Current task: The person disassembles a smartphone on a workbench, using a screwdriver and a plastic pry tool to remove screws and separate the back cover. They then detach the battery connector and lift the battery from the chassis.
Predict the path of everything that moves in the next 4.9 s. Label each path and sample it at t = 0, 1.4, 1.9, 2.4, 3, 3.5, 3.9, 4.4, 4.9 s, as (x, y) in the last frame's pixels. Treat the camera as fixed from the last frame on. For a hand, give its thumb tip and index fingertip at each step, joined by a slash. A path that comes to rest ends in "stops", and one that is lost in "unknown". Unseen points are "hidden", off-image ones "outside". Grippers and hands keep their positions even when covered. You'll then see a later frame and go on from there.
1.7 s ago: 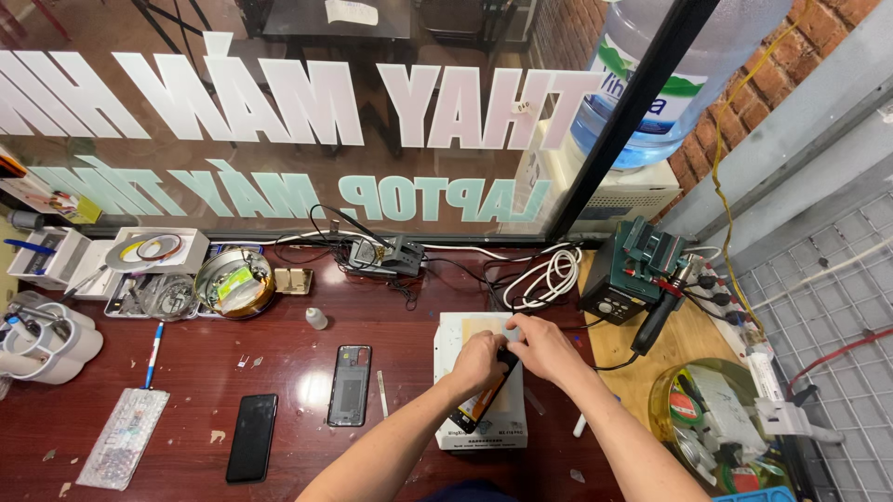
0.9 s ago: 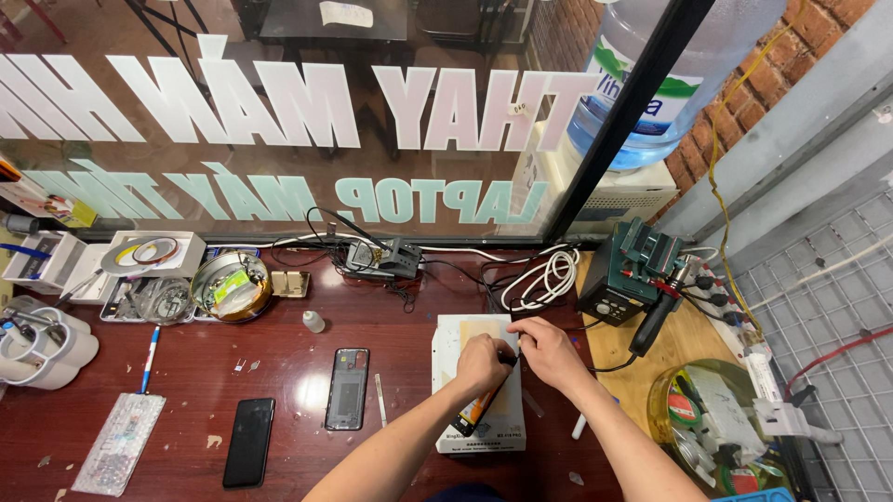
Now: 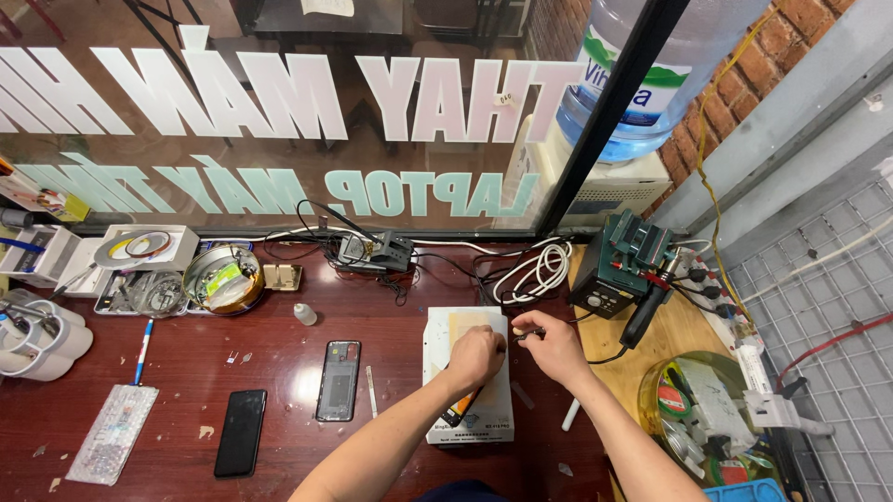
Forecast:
slim dark screwdriver: (527, 335) (526, 351) (513, 362) (509, 363) (486, 353) (487, 354) hidden hidden hidden
left hand: (498, 352)/(499, 352) (432, 324)/(434, 325) (468, 397)/(471, 346) stops
right hand: (528, 337)/(516, 322) (527, 338)/(523, 330) (513, 351)/(510, 340) (511, 352)/(507, 341) (489, 352)/(480, 341) (491, 355)/(485, 344) (487, 353)/(485, 338) (494, 359)/(475, 346) (488, 351)/(473, 341)

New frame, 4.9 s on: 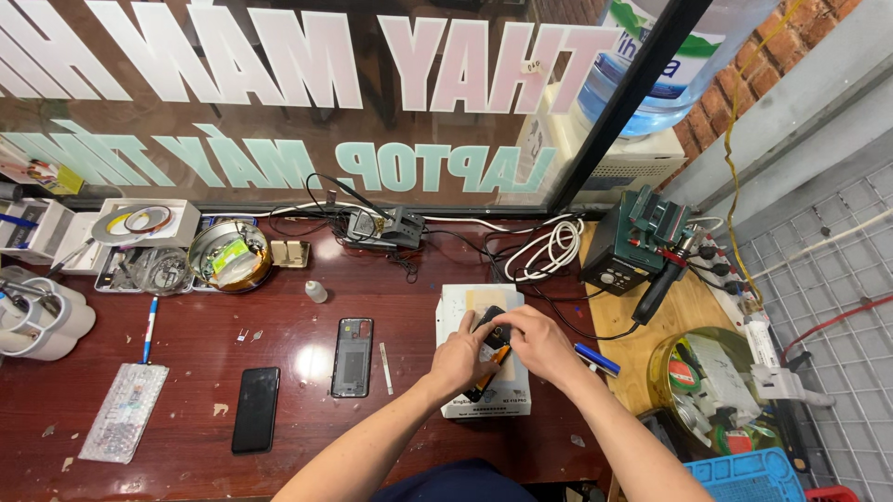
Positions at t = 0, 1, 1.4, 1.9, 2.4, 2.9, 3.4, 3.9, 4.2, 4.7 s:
slim dark screwdriver: hidden (538, 326) (569, 331) (577, 335) (579, 339) (586, 346) (576, 348) (578, 354) (550, 375) (539, 386)
left hand: (493, 374)/(491, 321) (506, 348)/(507, 342) (507, 345)/(508, 342) (515, 353)/(518, 345) (518, 348)/(521, 338) (457, 300)/(460, 289) (452, 302)/(453, 295) (454, 315)/(455, 303) (493, 365)/(477, 320) (500, 349)/(500, 328)
right hand: (514, 331)/(498, 321) (536, 327)/(525, 314) (563, 328)/(555, 320) (571, 330)/(565, 321) (572, 332)/(567, 326) (583, 340)/(577, 334) (574, 342)/(568, 336) (580, 345)/(575, 344) (545, 375)/(547, 370) (541, 392)/(544, 386)

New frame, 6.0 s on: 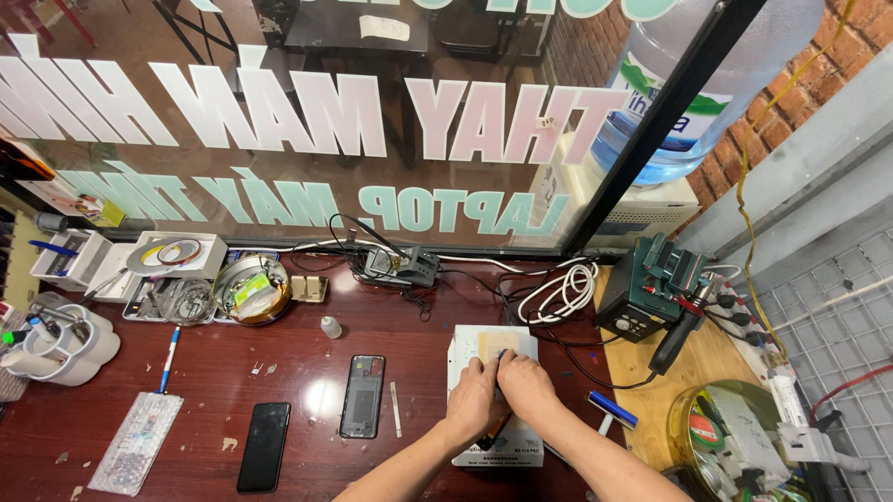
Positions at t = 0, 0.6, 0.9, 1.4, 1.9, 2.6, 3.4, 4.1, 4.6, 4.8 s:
opened smartphone with orange-edged battery: (494, 402) (500, 400) (501, 399) (501, 398) (494, 397) (494, 355) (508, 359) (505, 371) stops
thin flat pry tool: (395, 409) (395, 409) (395, 409) (395, 409) (395, 409) (395, 409) (395, 409) (395, 409) (391, 387) (402, 383)
black motherboard cover plate: hidden (506, 369) (509, 369) (509, 367) (513, 369) (499, 322) (512, 322) (504, 336) stops
tan rectangular pad: (500, 370) (500, 370) (500, 370) (500, 370) (500, 370) (515, 381) (503, 379) stops
left hand: (510, 409)/(497, 362) (511, 414)/(494, 366) (512, 412)/(495, 361) (510, 410)/(495, 361) (498, 382)/(495, 377) (483, 346)/(482, 343) (489, 344)/(485, 342) (380, 369)/(381, 358) (404, 408)/(393, 399) (403, 390)/(399, 395)
right hand: (518, 376)/(518, 360) (519, 379)/(518, 360) (515, 391)/(519, 354) (515, 393)/(519, 352) (544, 377)/(545, 373) (533, 410)/(534, 402) (522, 382)/(514, 369) (519, 389)/(513, 383) (525, 397)/(531, 384) (523, 400)/(531, 385)

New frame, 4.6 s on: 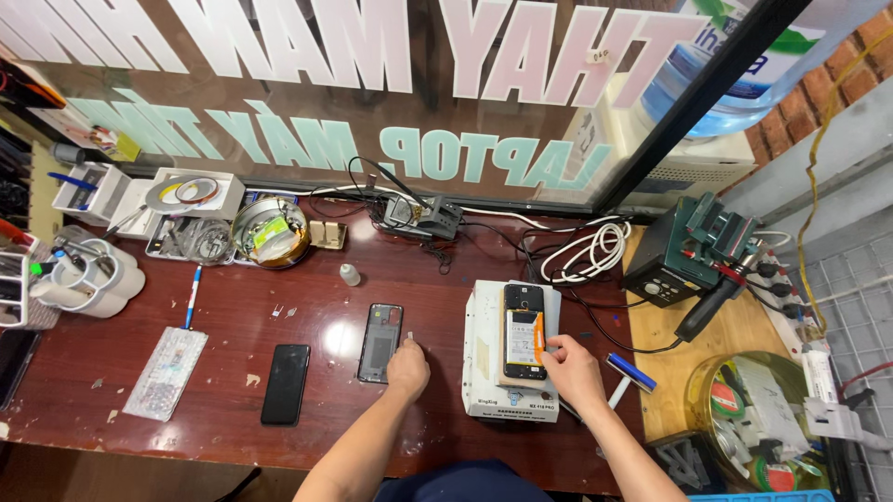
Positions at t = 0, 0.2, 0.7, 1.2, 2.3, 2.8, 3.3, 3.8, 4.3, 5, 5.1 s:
opened smartphone with orange-edged battery: (525, 332) (525, 332) (525, 335) (527, 331) (519, 329) (526, 349) stops
thin flat pry tool: (410, 340) (421, 338) (471, 326) (537, 360) (553, 327) (565, 346) (553, 350) (555, 350) (542, 337) stops
black motherboard cover plate: (523, 298) (523, 298) (523, 298) (523, 298) (525, 297) (536, 319) stops
left hand: (420, 358)/(410, 349) (419, 341)/(415, 346) (451, 335)/(454, 334) (515, 354)/(519, 354) (498, 341)/(504, 332) (522, 355)/(503, 319) (526, 367)/(511, 328) (526, 346)/(530, 345) (530, 353)/(527, 313) (527, 353)/(525, 305) (528, 350)/(527, 305)
right hand: (544, 355)/(550, 343) (541, 358)/(550, 344) (534, 346)/(536, 333) (537, 364)/(540, 348) (532, 343)/(540, 342) (540, 362)/(544, 362) (546, 355)/(545, 360) (556, 357)/(553, 349) (551, 345)/(546, 338) stops

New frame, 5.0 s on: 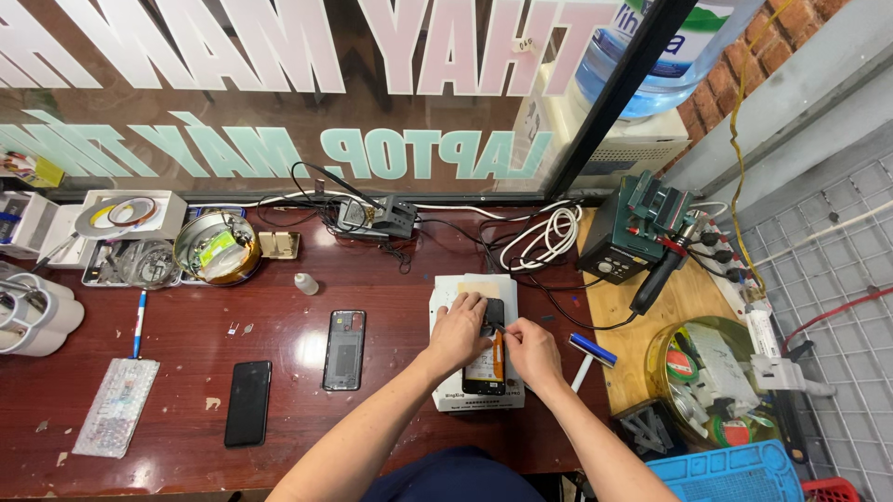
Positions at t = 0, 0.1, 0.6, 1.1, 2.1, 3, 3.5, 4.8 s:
thin flat pry tool: (501, 329) (501, 330) (507, 328) (507, 313) (502, 303) (508, 301) (510, 301) (500, 299)
left hand: (486, 346)/(482, 299) (487, 343)/(483, 299) (485, 323)/(484, 301) (459, 321)/(466, 294) (466, 323)/(470, 299) stops
right hand: (507, 335)/(508, 332) (507, 335)/(509, 333) (509, 336)/(510, 332) (497, 327)/(500, 298) (496, 324)/(500, 294) (498, 320)/(503, 304) stops

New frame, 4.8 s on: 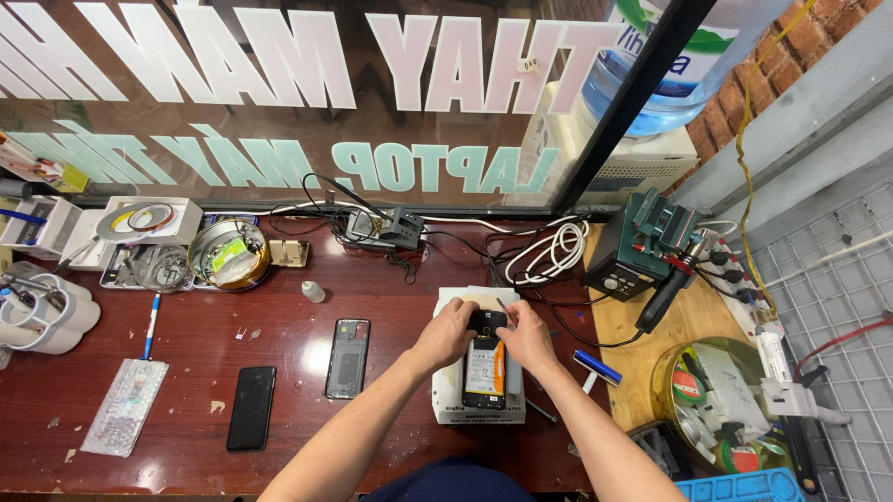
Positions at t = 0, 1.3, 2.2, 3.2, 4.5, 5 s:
thin flat pry tool: (505, 311) (487, 324) (495, 324) (525, 326) (481, 325) (530, 324)
black motherboard cover plate: (487, 325) (476, 323) (352, 317) (345, 360) stops
left hand: (473, 335)/(475, 309) (475, 314)/(474, 311) (337, 320)/(340, 313) (430, 351)/(426, 341) (465, 317)/(465, 317) (468, 315)/(466, 316)
right hand: (499, 329)/(508, 313) (490, 337)/(489, 331) (496, 330)/(496, 321) (527, 334)/(523, 329) (486, 335)/(482, 322) (520, 330)/(518, 325)

